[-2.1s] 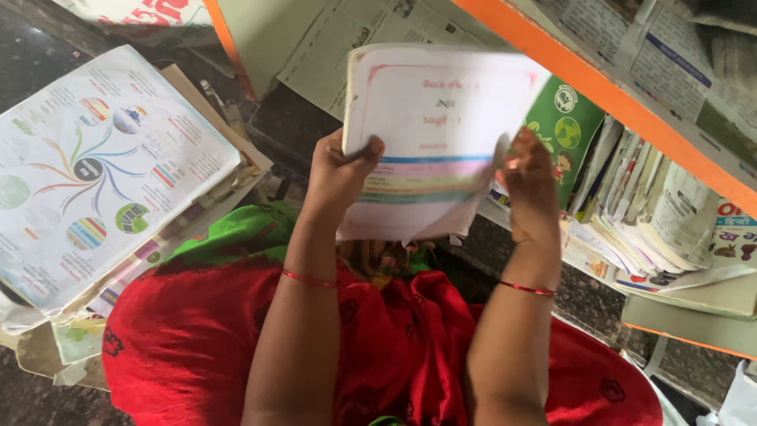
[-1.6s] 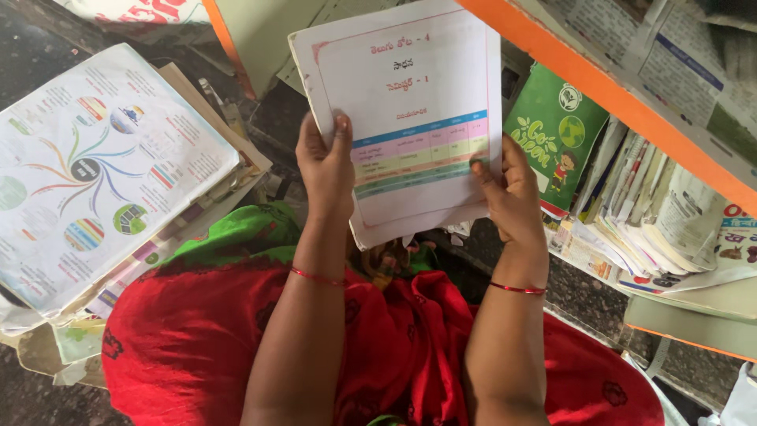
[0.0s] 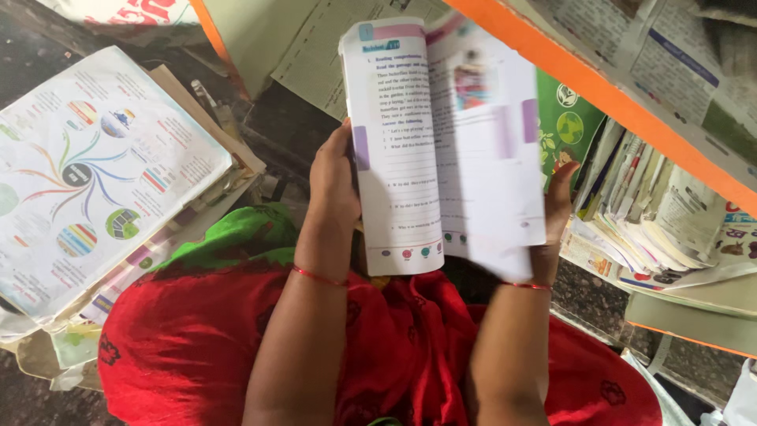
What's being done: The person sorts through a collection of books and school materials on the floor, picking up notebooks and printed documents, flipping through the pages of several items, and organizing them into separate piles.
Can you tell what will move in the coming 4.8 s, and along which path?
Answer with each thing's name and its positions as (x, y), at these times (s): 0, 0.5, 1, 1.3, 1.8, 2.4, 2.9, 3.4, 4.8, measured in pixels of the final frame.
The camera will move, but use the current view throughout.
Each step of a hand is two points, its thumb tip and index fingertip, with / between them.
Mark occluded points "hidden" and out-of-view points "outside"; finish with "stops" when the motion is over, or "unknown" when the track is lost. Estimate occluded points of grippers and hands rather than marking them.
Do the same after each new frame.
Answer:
white workbook with striped table: (440, 144) (437, 155) (437, 154) (438, 155) (443, 154) (480, 137) (481, 131) (496, 142) (642, 219)
left hand: (345, 124)/(368, 121) (354, 124)/(373, 129) (355, 125)/(375, 130) (356, 123)/(374, 126) (359, 121)/(385, 114) (418, 152)/(417, 138) (426, 147)/(422, 129) (441, 155)/(437, 137) (552, 223)/(539, 198)
right hand: (582, 167)/(525, 143) (550, 162)/(497, 157) (548, 161)/(490, 160) (548, 168)/(491, 159) (546, 166)/(486, 162) (517, 178)/(524, 155) (582, 170)/(536, 155) (563, 211)/(540, 187) (644, 254)/(650, 254)

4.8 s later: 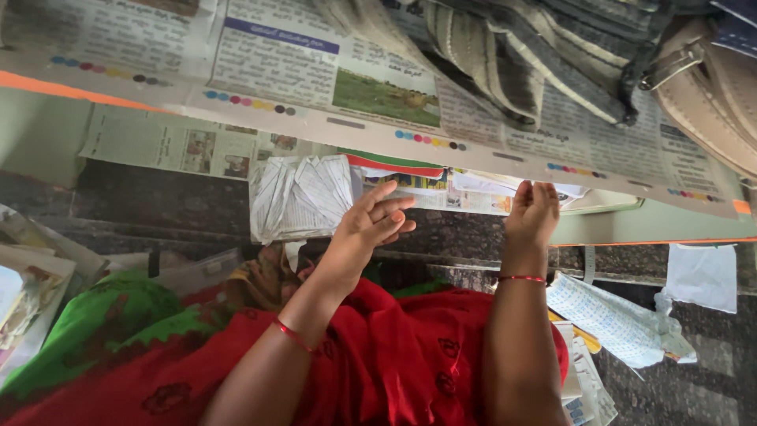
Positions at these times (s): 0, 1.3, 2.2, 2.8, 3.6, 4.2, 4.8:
white book with mind-map diagram: (7, 290) (7, 290) outside (240, 155) (226, 222) (230, 203) (180, 194)
left hand: (397, 211)/(392, 184) outside outside (140, 231)/(162, 224) (193, 226)/(197, 215) (161, 217)/(104, 180) (200, 209)/(209, 209)
right hand: (539, 182)/(546, 179) (102, 281)/(103, 262) (66, 275)/(82, 252) (258, 186)/(270, 142) (305, 184)/(314, 165) (281, 204)/(286, 181) (200, 239)/(176, 209)

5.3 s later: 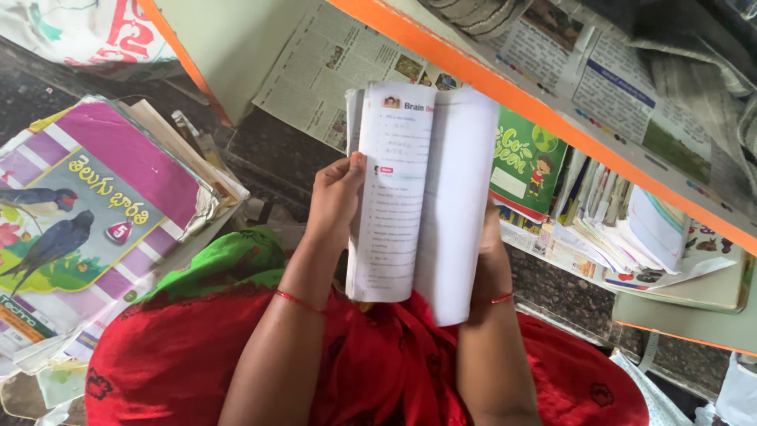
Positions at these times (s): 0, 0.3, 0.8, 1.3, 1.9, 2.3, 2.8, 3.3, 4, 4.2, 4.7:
white book with mind-map diagram: (420, 199) (414, 188) (423, 179) (464, 158) (510, 172) (575, 203) (637, 273) (644, 253) (655, 219) stops
purple Telugu textbook with birds: (85, 219) (85, 219) (85, 219) (85, 219) (85, 219) (85, 219) (85, 219) (85, 219) (85, 219) (85, 219) (114, 250)
left hand: (361, 153)/(378, 164) (356, 149)/(373, 155) (336, 136)/(366, 136) (403, 169)/(395, 151) (424, 173)/(426, 157) (512, 205)/(510, 176) (499, 197)/(486, 181) (482, 192)/(472, 182) (181, 162)/(163, 139) (45, 229)/(35, 211) (22, 260)/(21, 242)
right hand: (478, 180)/(456, 176) (480, 185)/(466, 176) (460, 210)/(466, 181) (492, 199)/(496, 178) (537, 202)/(537, 181) (548, 214)/(565, 195) (638, 280)/(634, 270) (637, 231)/(633, 229) (332, 201)/(333, 183) (209, 218)/(203, 201) (159, 234)/(179, 189)

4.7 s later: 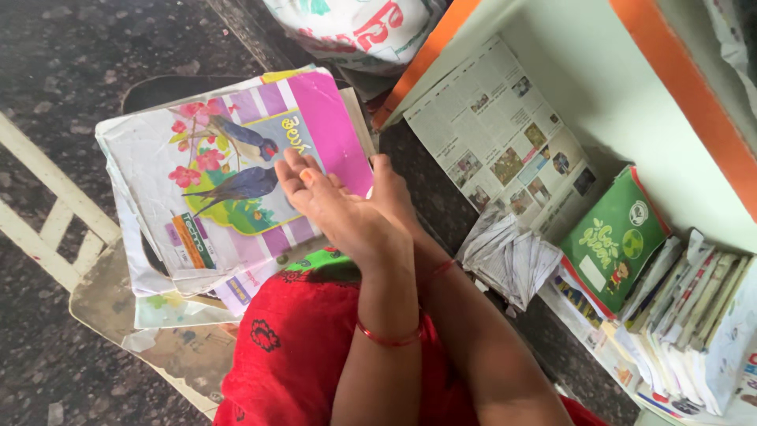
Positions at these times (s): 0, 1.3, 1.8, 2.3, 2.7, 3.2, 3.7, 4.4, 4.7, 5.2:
purple Telugu textbook with birds: (237, 175) (543, 185) (589, 232) (618, 239) (609, 224) (590, 217) (565, 195) (595, 236) (616, 255) (642, 275)
left hand: (305, 178)/(281, 156) (513, 195)/(502, 175) (564, 225)/(571, 214) (589, 222)/(614, 216) (561, 212)/(578, 193) (553, 214)/(560, 190) (536, 190)/(531, 193) (531, 184)/(534, 198) (553, 194)/(557, 200) (579, 250)/(569, 222)
right hand: (340, 190)/(369, 158) (607, 256)/(606, 247) (612, 251)/(608, 240) (657, 291)/(658, 253) (611, 283)/(634, 253) (602, 252)/(627, 228) (598, 242)/(596, 205) (679, 271)/(616, 238) (684, 277)/(619, 245) (666, 298)/(658, 281)

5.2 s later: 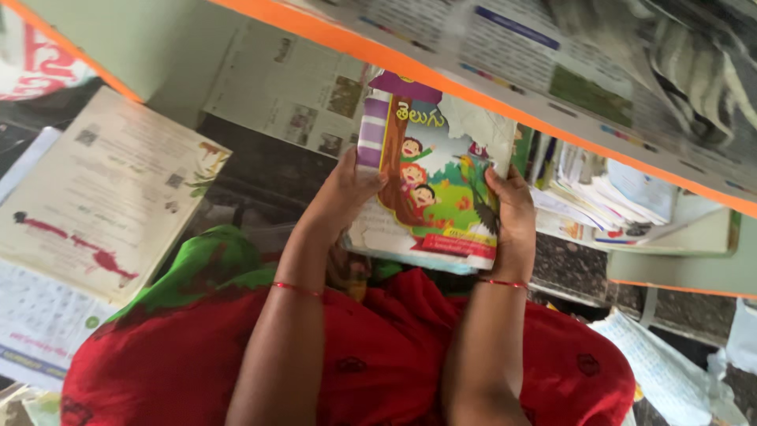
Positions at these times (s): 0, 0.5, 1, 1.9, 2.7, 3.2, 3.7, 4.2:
purple Telugu textbook with birds: (432, 172) (425, 147) (655, 215) (601, 171) stops
cream book with red stain: (104, 199) (104, 199) (104, 199) (104, 199) (94, 234) (111, 231) (106, 229) (229, 174)
left hand: (383, 177)/(370, 154) (382, 148)/(356, 115) (445, 190)/(427, 163) (386, 160)/(372, 143) (117, 189)/(105, 168) (158, 169)/(151, 149) (156, 172)/(147, 152) (170, 174)/(163, 156)
right hand: (492, 172)/(488, 157) (469, 172)/(464, 165) (642, 218)/(643, 213) (616, 178)/(635, 191) (213, 184)/(194, 182) (225, 216)/(230, 172) (260, 192)/(255, 189) (301, 174)/(313, 159)

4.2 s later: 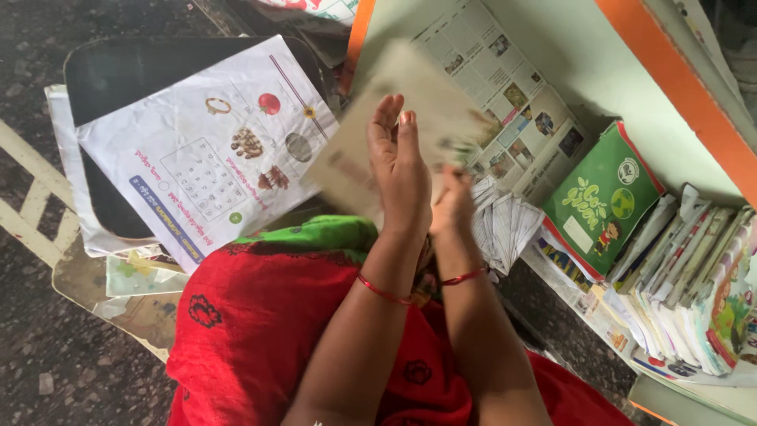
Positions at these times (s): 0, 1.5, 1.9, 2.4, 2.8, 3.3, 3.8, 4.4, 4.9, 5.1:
cream book with red stain: (396, 136) (445, 178) stops
white picture worksheet booklet: (213, 151) (300, 146) (351, 166) (610, 152) (589, 160) (665, 218) (580, 199) (625, 217) (644, 223) (658, 238)
left hand: (405, 120)/(396, 99) (425, 124)/(407, 106) (439, 129)/(424, 106) (502, 152)/(471, 119) (504, 175)/(488, 145) (520, 186)/(521, 136) (520, 189)/(496, 178) (510, 173)/(517, 188) (518, 189)/(521, 161) (526, 199)/(523, 163)
right hand: (445, 167)/(457, 159) (413, 172)/(407, 154) (430, 202)/(418, 186) (585, 229)/(597, 204) (552, 247)/(555, 220) (690, 274)/(632, 227) (534, 224)/(538, 192) (648, 242)/(608, 212) (681, 264)/(635, 228) (698, 298)/(640, 241)

